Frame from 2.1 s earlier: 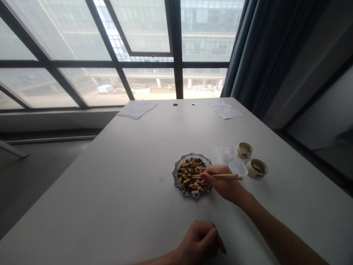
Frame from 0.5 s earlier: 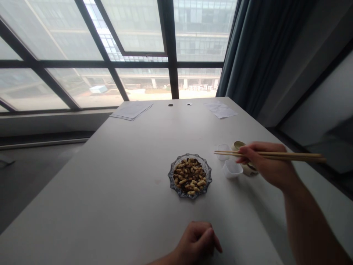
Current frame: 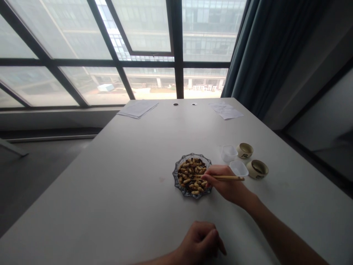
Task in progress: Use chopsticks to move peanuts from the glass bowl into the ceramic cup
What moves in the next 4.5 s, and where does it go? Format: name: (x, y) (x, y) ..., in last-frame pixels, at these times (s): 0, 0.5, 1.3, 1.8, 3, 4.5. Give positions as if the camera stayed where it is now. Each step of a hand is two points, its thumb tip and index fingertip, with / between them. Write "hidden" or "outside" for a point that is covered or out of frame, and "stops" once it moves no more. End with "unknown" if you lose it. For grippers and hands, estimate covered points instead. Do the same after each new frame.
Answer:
pair of wooden chopsticks: (218, 177) (219, 178) (296, 153) (292, 150) (228, 170) (225, 172)
right hand: (201, 175)/(206, 186) (201, 174)/(206, 186) (269, 148)/(273, 154) (265, 143)/(268, 151) (212, 167)/(222, 178) (209, 168)/(223, 179)

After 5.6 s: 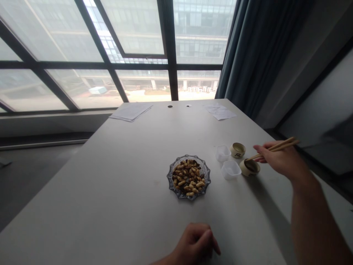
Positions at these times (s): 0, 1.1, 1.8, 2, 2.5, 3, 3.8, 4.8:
pair of wooden chopsticks: (273, 149) (222, 173) (221, 173) (235, 167) (287, 150) (271, 149) (220, 175) (219, 173)
right hand: (253, 147)/(257, 153) (204, 173)/(207, 181) (203, 170)/(209, 182) (215, 163)/(220, 175) (263, 147)/(265, 153) (252, 146)/(257, 153) (201, 176)/(206, 185) (199, 173)/(205, 183)

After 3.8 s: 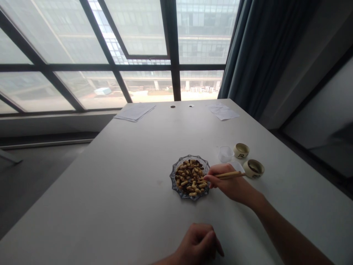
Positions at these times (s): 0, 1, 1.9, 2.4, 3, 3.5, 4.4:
pair of wooden chopsticks: (223, 176) (222, 174) (231, 170) (222, 175) (283, 150) (278, 150) (225, 175)
right hand: (204, 176)/(209, 185) (202, 173)/(208, 184) (211, 168)/(217, 179) (205, 172)/(212, 185) (261, 147)/(264, 155) (256, 147)/(262, 156) (205, 174)/(212, 184)

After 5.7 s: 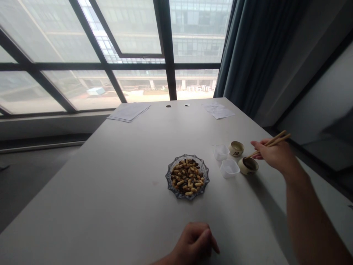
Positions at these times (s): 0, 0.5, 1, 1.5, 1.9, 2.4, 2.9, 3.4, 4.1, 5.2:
pair of wooden chopsticks: (269, 146) (241, 163) (218, 175) (250, 159) (284, 146) (270, 145) (258, 157) (221, 172) (220, 173) (270, 145)
right hand: (250, 144)/(253, 148) (218, 160)/(222, 169) (200, 174)/(207, 184) (226, 155)/(228, 164) (261, 142)/(265, 147) (251, 144)/(254, 148) (231, 152)/(235, 162) (204, 171)/(208, 179) (202, 170)/(209, 182) (251, 143)/(255, 147)

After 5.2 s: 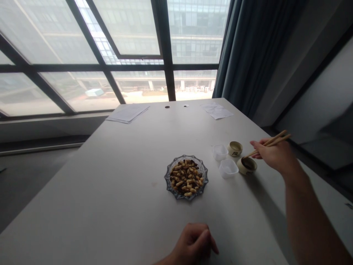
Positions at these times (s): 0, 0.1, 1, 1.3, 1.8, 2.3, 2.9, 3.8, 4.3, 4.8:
pair of wooden chopsticks: (268, 145) (272, 144) (217, 174) (225, 169) (284, 147) (276, 144) (223, 175) (217, 176) (222, 172) (281, 149)
right hand: (249, 143)/(254, 147) (251, 141)/(256, 147) (199, 171)/(207, 182) (206, 167)/(213, 179) (259, 145)/(262, 150) (256, 140)/(261, 146) (203, 178)/(208, 186) (199, 178)/(205, 185) (204, 171)/(210, 182) (255, 146)/(258, 152)

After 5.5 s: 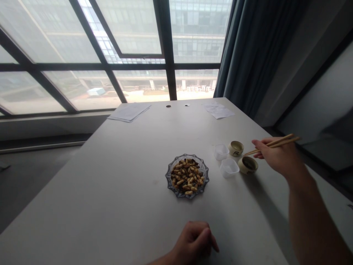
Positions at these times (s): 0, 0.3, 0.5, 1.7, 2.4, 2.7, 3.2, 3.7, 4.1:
pair of wooden chopsticks: (270, 146) (242, 163) (216, 178) (212, 178) (211, 183) (211, 184) (238, 168) (213, 181) (212, 180)
right hand: (251, 141)/(254, 148) (218, 156)/(218, 164) (196, 178)/(201, 187) (194, 178)/(201, 187) (193, 186)/(201, 193) (193, 185)/(202, 193) (214, 164)/(218, 175) (194, 183)/(201, 191) (193, 182)/(200, 190)

